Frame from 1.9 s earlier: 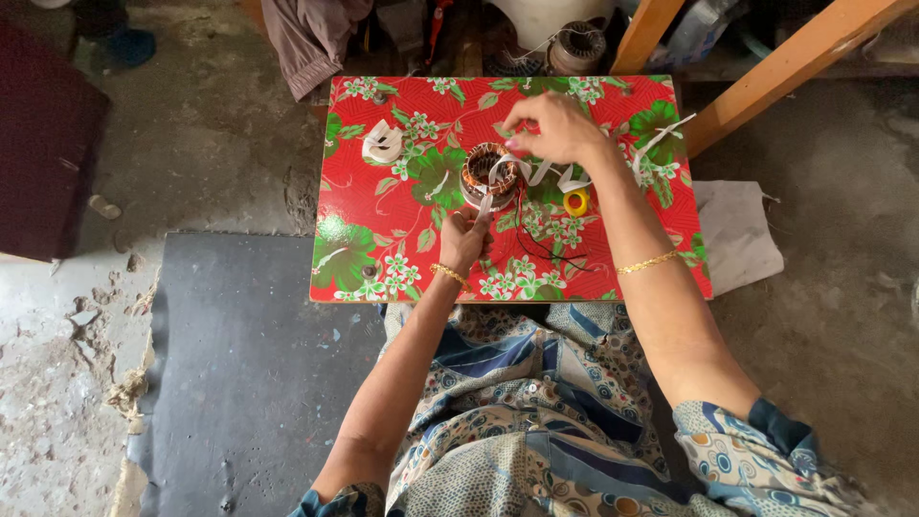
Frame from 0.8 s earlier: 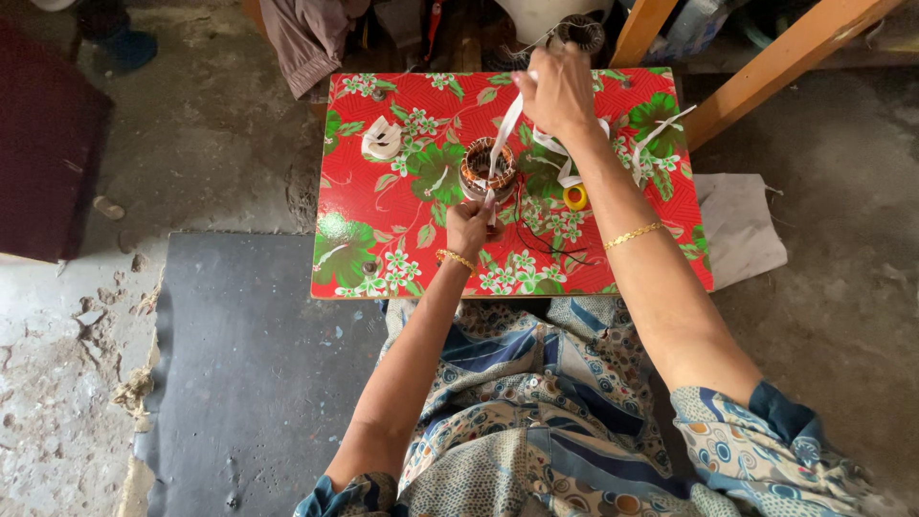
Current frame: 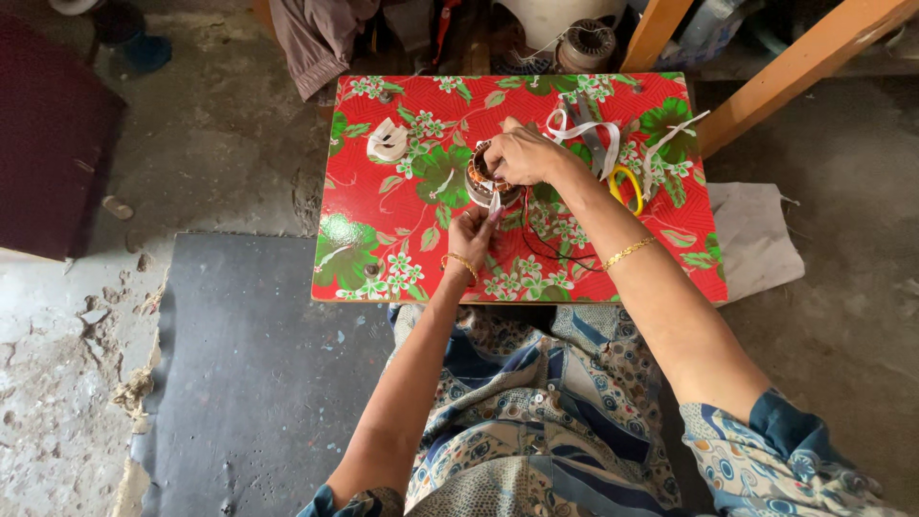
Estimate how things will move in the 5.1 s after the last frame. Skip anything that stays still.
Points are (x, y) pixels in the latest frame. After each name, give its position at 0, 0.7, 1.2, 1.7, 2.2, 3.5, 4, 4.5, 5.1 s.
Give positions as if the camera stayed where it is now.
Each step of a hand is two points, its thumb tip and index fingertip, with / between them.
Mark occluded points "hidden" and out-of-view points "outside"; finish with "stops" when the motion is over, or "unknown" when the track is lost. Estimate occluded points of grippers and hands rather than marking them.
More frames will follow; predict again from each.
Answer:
long white binding ribbon: (495, 200) (493, 199) (493, 170) (498, 168) (493, 176) (496, 179) (501, 169) (563, 151) (500, 280)
left hand: (498, 213)/(497, 221) (496, 217)/(495, 223) (496, 192)/(496, 201) (481, 198)/(484, 191) (479, 208)/(471, 191) (479, 204)/(478, 198) (492, 188)/(492, 184) (483, 179)/(486, 172) (485, 190)/(482, 182)
right hand: (503, 176)/(493, 175) (504, 166)/(497, 169) (496, 165)/(492, 163) (502, 157)/(504, 149) (491, 163)/(507, 155) (515, 161)/(516, 166) (502, 151)/(500, 147) (472, 182)/(472, 172) (498, 198)/(492, 182)

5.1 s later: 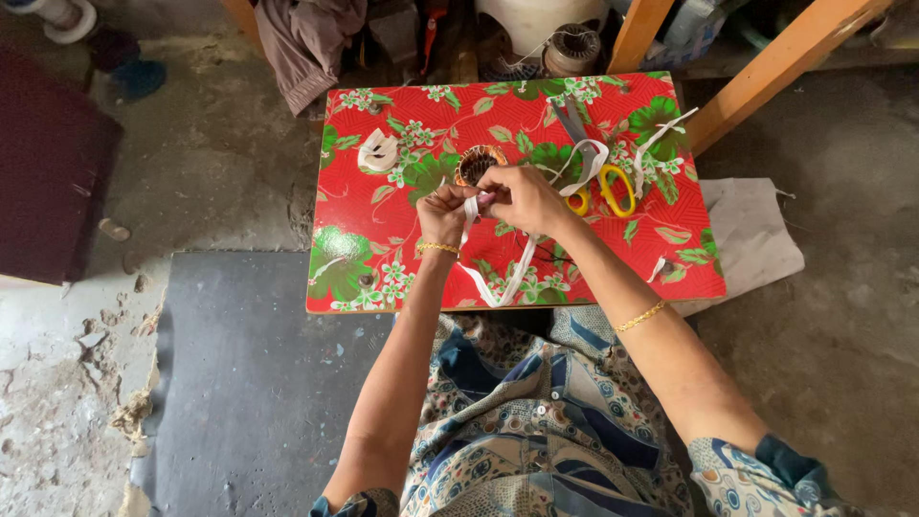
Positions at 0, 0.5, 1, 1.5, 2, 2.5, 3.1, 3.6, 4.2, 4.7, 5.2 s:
left hand: (478, 198)/(474, 191) (443, 187)/(465, 201) (458, 188)/(473, 202) (479, 188)/(478, 201) (478, 200)/(485, 207) (478, 203)/(470, 199) (479, 201)/(478, 193) (478, 197)/(479, 195) (474, 191)/(477, 198) (488, 207)/(482, 220) (488, 200)/(488, 201)
right hand: (489, 206)/(483, 190) (489, 197)/(489, 194) (490, 218)/(493, 217) (491, 220)/(492, 217) (478, 192)/(480, 187) (476, 193)/(477, 187) (485, 185)/(481, 171) (494, 183)/(493, 177) (489, 181)/(497, 173) (495, 161)/(506, 155) (490, 195)/(488, 174)

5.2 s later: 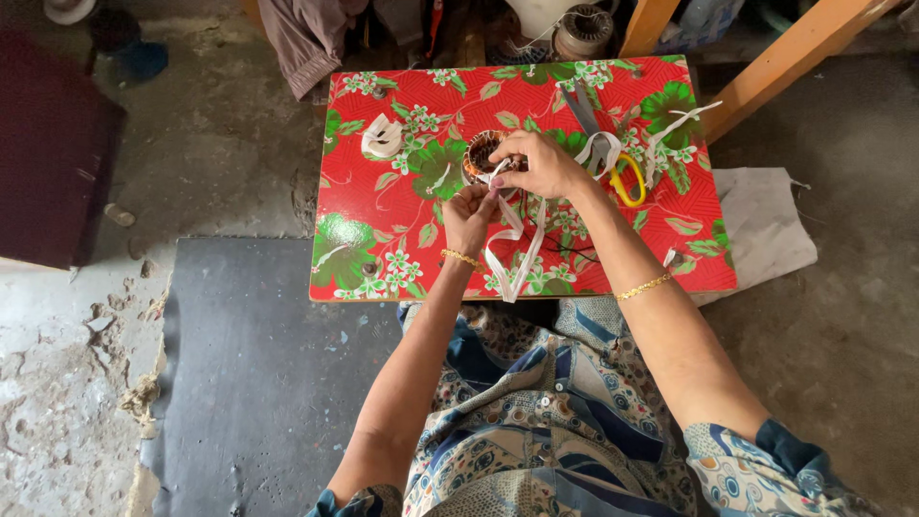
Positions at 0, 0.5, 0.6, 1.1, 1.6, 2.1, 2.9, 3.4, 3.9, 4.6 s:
long white binding ribbon: (510, 280) (529, 271) (532, 270) (536, 274) (540, 273) (541, 274) (542, 274) (525, 265) (521, 262) (552, 207)
left hand: (494, 189)/(494, 190) (493, 186)/(492, 192) (492, 186)/(491, 197) (493, 191)/(493, 193) (495, 199)/(496, 197) (495, 204)/(496, 206) (497, 199)/(496, 204) (473, 184)/(486, 190) (483, 179)/(483, 170) (483, 170)/(478, 186)
right hand: (495, 184)/(493, 162) (491, 182)/(487, 172) (491, 176)/(485, 170) (496, 156)/(496, 160) (496, 153)/(496, 157) (493, 154)/(494, 157) (489, 155)/(493, 159) (493, 170)/(487, 168) (495, 175)/(491, 163) (490, 196)/(497, 190)

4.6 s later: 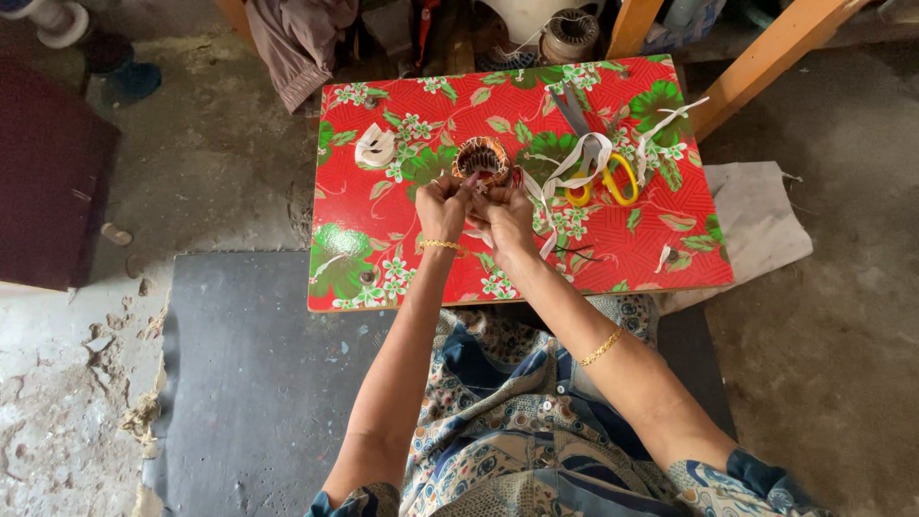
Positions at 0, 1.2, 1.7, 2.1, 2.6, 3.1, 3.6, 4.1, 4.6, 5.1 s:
long white binding ribbon: (543, 208) (535, 202) (566, 171) (572, 169) (561, 229) (565, 237) (562, 237) (570, 169) (573, 214) (577, 167)
left hand: (473, 174)/(469, 190) (472, 174)/(471, 183) (475, 175)/(477, 182) (485, 201)/(480, 177) (475, 192)/(472, 171) (470, 182)/(473, 171) (468, 184)/(470, 169) (474, 185)/(465, 158) (474, 184)/(473, 177) (473, 180)/(471, 191)
right hand: (481, 200)/(488, 194) (477, 217)/(479, 205) (483, 184)/(482, 172) (484, 176)/(479, 171) (490, 186)/(481, 179) (484, 193)/(481, 183) (486, 189)/(483, 179) (489, 182)/(484, 173) (494, 178)/(488, 171) (487, 175)/(494, 173)

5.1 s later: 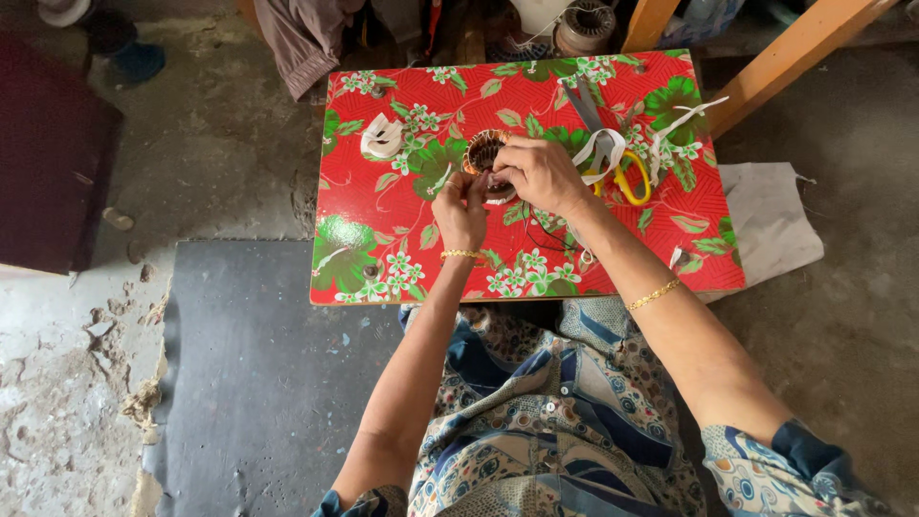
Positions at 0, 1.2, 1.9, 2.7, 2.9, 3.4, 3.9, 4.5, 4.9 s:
long white binding ribbon: (589, 165) (491, 189) (492, 209) (495, 215) (482, 208) (486, 246) (511, 261) (484, 275) (476, 281)
left hand: (482, 175)/(479, 187) (468, 190)/(473, 203) (498, 238)/(493, 238) (475, 200)/(484, 200) (479, 206)/(479, 209) (465, 222)/(473, 219) (449, 233)/(462, 230) (438, 252)/(450, 250) (441, 252)/(447, 259)
right hand: (497, 170)/(504, 168) (500, 198)/(510, 203) (506, 197)/(513, 198) (491, 206)/(488, 205) (484, 236)/(490, 247) (539, 175)/(539, 168) (550, 141)/(552, 143) (514, 204)/(518, 206) (510, 202)/(513, 221)

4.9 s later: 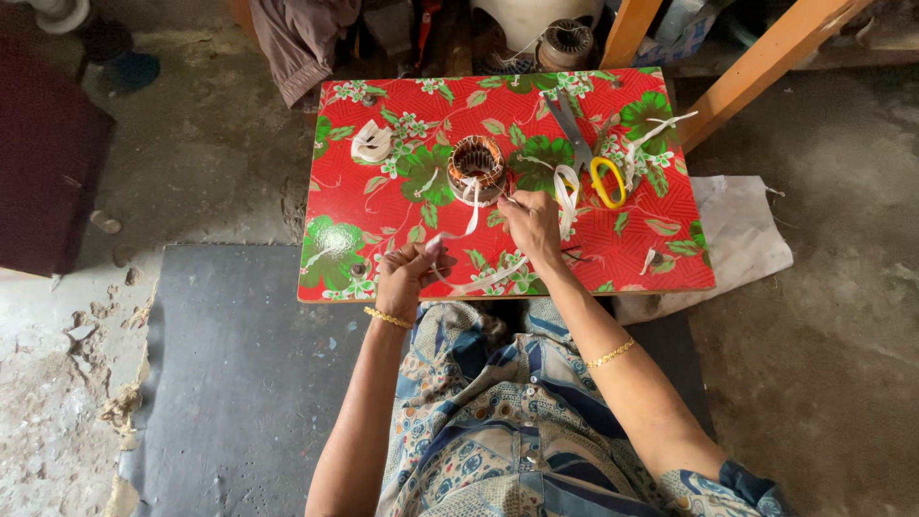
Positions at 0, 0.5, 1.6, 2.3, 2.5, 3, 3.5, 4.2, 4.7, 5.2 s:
long white binding ribbon: (467, 273) (507, 276) (495, 247) (486, 246) stops
left hand: (434, 244)/(439, 251) (486, 189)/(489, 196) (480, 211)/(480, 210) (465, 221)/(468, 219) stops
right hand: (501, 198)/(503, 217) (493, 202)/(489, 213) (505, 202)/(512, 204) (497, 202)/(507, 202) (498, 202)/(505, 203) (493, 200)/(500, 199) (488, 186)/(491, 162) (498, 189)/(489, 174) (483, 161)/(482, 160) (481, 158)/(481, 154)

